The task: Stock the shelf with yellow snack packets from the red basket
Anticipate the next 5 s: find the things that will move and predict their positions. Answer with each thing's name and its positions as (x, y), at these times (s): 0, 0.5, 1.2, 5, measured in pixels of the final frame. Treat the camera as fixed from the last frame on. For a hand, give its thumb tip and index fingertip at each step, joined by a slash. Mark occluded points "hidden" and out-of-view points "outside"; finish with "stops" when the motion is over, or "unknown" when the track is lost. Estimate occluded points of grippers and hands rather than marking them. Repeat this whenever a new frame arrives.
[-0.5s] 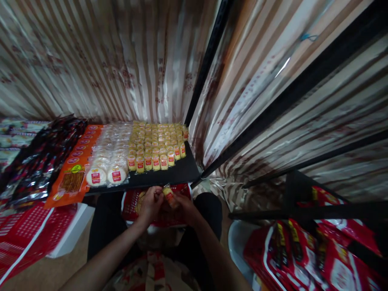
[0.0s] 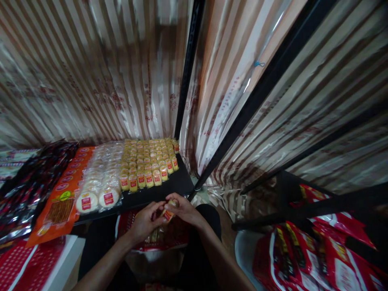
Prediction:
yellow snack packet: (170, 211) (164, 200) (173, 146) (177, 150)
left hand: (165, 218)/(166, 203) (165, 202)/(161, 199) (173, 145)/(170, 138) (143, 222)/(143, 224)
right hand: (165, 207)/(165, 201) (173, 184)/(165, 187) (173, 167)/(176, 161) unknown

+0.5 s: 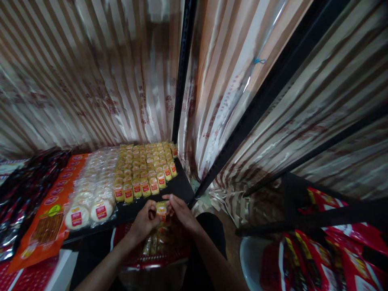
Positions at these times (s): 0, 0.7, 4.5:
yellow snack packet: (161, 212) (170, 151) (175, 154)
left hand: (161, 216)/(158, 211) (169, 151)/(166, 143) (140, 234)/(140, 236)
right hand: (170, 195)/(162, 198) (171, 174)/(174, 167) unknown

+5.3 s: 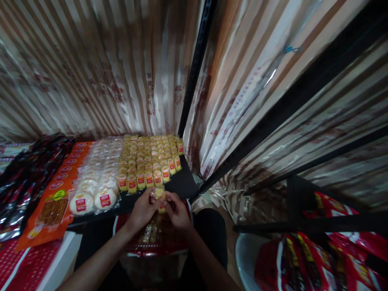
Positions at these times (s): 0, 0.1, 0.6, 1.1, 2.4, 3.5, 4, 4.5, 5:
yellow snack packet: (160, 198) (163, 192) (177, 159) (184, 145) (182, 153) stops
left hand: (161, 199)/(159, 194) (164, 192)/(162, 184) (177, 158)/(176, 155) (184, 145)/(182, 141) (179, 179)/(186, 177) unknown
right hand: (164, 202)/(162, 194) (167, 194)/(165, 187) (186, 167)/(184, 160) (178, 168)/(179, 159) unknown

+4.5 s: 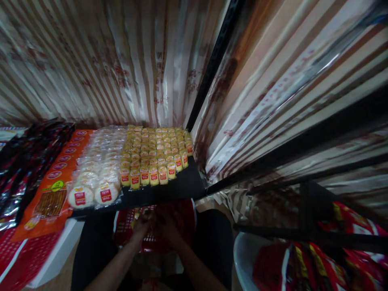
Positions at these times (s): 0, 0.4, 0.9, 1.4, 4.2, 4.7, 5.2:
yellow snack packet: hidden (163, 217) (177, 172) (194, 149) (191, 154) stops
left hand: (153, 218)/(151, 219) (171, 221)/(167, 215) (178, 172)/(174, 163) (195, 149)/(194, 140) (144, 222)/(142, 222) unknown
right hand: (157, 216)/(154, 214) (172, 223)/(168, 218) (191, 181)/(190, 172) (198, 172)/(199, 163) (140, 229)/(137, 231) (147, 229)/(143, 231) unknown

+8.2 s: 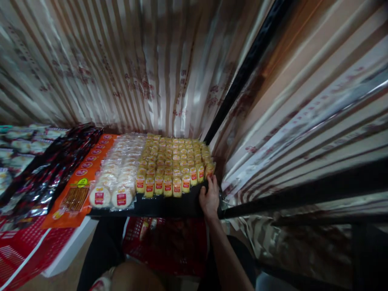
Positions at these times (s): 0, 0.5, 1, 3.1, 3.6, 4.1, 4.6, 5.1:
yellow snack packet: hidden hidden hidden hidden hidden (162, 230) (172, 236) (185, 220)
right hand: (204, 187)/(208, 176) (213, 174)/(218, 168) (211, 175)/(217, 166) unknown

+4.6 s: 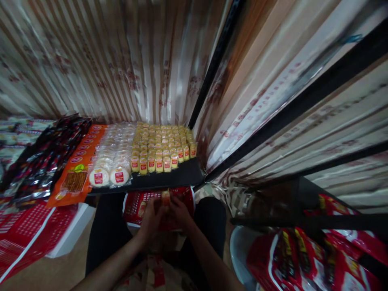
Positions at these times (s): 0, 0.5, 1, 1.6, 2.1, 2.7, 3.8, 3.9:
yellow snack packet: (166, 200) (175, 185) (188, 165) (191, 156) stops
left hand: (161, 207)/(162, 200) (174, 186)/(172, 178) (186, 167)/(185, 161) (190, 162)/(190, 151) (189, 163)/(192, 155) (191, 160)/(195, 157) (186, 149)/(186, 143) (186, 148)/(185, 143)
right hand: (168, 202)/(165, 196) (180, 188)/(177, 180) (187, 178)/(189, 167) (189, 166)/(191, 157) (188, 165)/(189, 156) (194, 162)/(191, 156) (193, 156)/(195, 149) (193, 156)/(195, 149)

